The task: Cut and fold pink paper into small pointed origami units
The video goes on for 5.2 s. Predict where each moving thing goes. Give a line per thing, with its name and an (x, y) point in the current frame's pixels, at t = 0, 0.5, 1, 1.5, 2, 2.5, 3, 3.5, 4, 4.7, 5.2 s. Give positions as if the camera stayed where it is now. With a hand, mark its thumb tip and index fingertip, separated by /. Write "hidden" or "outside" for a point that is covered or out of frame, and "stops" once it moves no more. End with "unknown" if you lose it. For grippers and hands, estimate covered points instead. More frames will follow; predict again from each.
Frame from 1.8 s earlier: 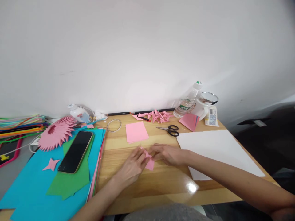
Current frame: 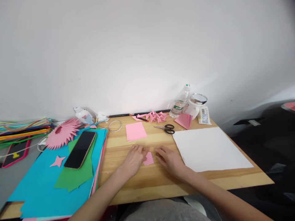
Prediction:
folded pink origami piece: (148, 159) (140, 151) (137, 142) (137, 143) (137, 144) (136, 143) (136, 146) (137, 148) (137, 148) (134, 146) (135, 149)
left hand: (144, 158)/(148, 154) (143, 149)/(140, 153) (136, 138)/(132, 139) (135, 141)/(135, 140) (135, 141)/(136, 140) (134, 140)/(136, 142) (136, 142)/(134, 142) (136, 143)/(136, 145) (138, 143)/(137, 144) (137, 141)/(137, 143) (137, 142)/(137, 147)
right hand: (158, 157)/(153, 152) (144, 152)/(147, 143) (138, 139)/(138, 138) (138, 141)/(139, 140) (138, 141)/(139, 140) (137, 142)/(137, 141) (136, 142)/(135, 143) (136, 142)/(137, 144) (137, 142)/(139, 145) (136, 141)/(136, 142) (137, 140)/(140, 145)

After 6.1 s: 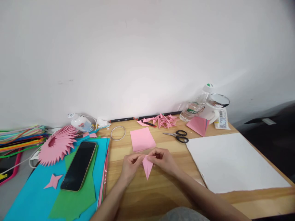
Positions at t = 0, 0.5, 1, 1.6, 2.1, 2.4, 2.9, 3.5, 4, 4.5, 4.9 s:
folded pink origami piece: (147, 165) (148, 160) (143, 151) (143, 153) (140, 156) (140, 156) (140, 157) (141, 158) (145, 162) (147, 161) (148, 161)
left hand: (146, 156)/(147, 161) (143, 152)/(147, 152) (146, 155)/(140, 143) (147, 155)/(146, 159) (144, 155)/(143, 152) (143, 155)/(141, 153) (143, 156)/(141, 155) (143, 157)/(140, 156) (146, 160)/(143, 161) (148, 158)/(145, 155) (150, 159)/(146, 159)
right hand: (147, 159)/(150, 161) (150, 154)/(151, 156) (149, 156)/(148, 154) (148, 157)/(146, 155) (148, 158)/(147, 158) (149, 158)/(147, 159) (151, 159)/(146, 161) (149, 160)/(148, 159) (147, 157)/(146, 161) (148, 159)/(148, 163) (148, 158)/(150, 164)

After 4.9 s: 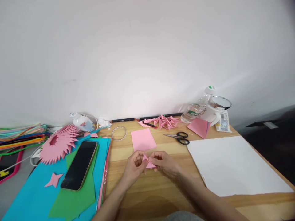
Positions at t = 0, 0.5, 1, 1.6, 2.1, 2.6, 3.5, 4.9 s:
folded pink origami piece: (148, 162) (148, 161) (150, 161) (149, 162) (146, 159) (148, 157) (148, 160) (152, 155)
left hand: (151, 160)/(147, 159) (151, 160)/(149, 156) (152, 162)/(149, 158) (152, 163)/(150, 157) (150, 159)/(145, 158) (146, 154)/(148, 160) (149, 159)/(148, 165) (149, 158)/(148, 167)
right hand: (148, 159)/(150, 165) (149, 157)/(152, 164) (149, 154)/(153, 165) (149, 156)/(152, 163) (148, 156)/(148, 160) (148, 156)/(149, 159) (148, 157)/(151, 163) (151, 152)/(155, 159)

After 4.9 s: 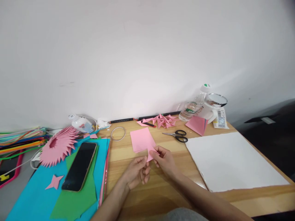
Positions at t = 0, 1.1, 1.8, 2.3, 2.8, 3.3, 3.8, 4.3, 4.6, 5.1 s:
folded pink origami piece: (151, 154) (148, 158) (147, 161) (148, 153) (147, 155) (148, 151) (150, 150) (151, 154) (149, 156) (149, 158)
left hand: (148, 157)/(148, 165) (148, 155)/(148, 161) (147, 160)/(145, 164) (148, 157)/(147, 156) (148, 158)/(149, 157) (146, 155)/(145, 155) (149, 158)/(147, 151) (148, 158)/(147, 158) (147, 158)/(147, 158) (143, 160)/(150, 162)
right hand: (150, 151)/(154, 157) (147, 156)/(150, 161) (147, 158)/(147, 164) (150, 151)/(151, 151) (149, 153)/(149, 153) (146, 159)/(146, 155) (150, 153)/(150, 149) (148, 156)/(149, 154) (150, 156)/(149, 153) (149, 157)/(149, 156)

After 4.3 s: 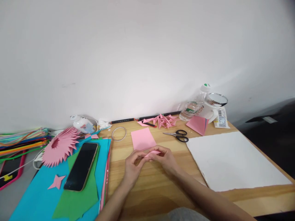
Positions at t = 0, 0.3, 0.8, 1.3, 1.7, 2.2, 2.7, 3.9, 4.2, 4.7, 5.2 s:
left hand: (149, 157)/(148, 158) (148, 158)/(148, 158) (144, 159)/(151, 161) (149, 161)/(146, 158) (150, 161)/(148, 159) (148, 159)/(149, 159) (149, 158)/(153, 157) (153, 162)/(155, 163) (151, 160)/(151, 162) (148, 155)/(147, 159) (142, 153)/(140, 145)
right hand: (149, 156)/(150, 153) (151, 155)/(150, 152) (150, 157)/(150, 156) (150, 156)/(152, 155) (149, 158)/(150, 158) (149, 158)/(152, 159) (152, 156)/(153, 154) (148, 160)/(152, 162) (151, 154)/(152, 156) (151, 151)/(152, 154) (172, 133)/(171, 128)

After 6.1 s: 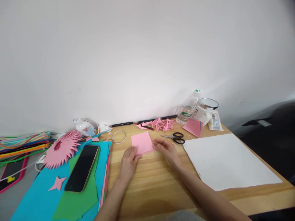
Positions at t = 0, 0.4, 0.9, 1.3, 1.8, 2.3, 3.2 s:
square pink paper sheet: (142, 143) (144, 145) (152, 148) (151, 159) (145, 154) (146, 154) (146, 157)
left hand: (140, 154)/(139, 147) (135, 152)/(138, 147) (138, 158)/(145, 151) (141, 152)/(143, 153) (137, 151)/(139, 151) (136, 148)/(140, 152) (139, 151)/(141, 151)
right hand: (156, 145)/(155, 142) (156, 144)/(155, 140) (157, 143)/(154, 137) (151, 151)/(150, 151) (153, 147)/(150, 142) (151, 148)/(151, 152) (151, 150)/(151, 155)

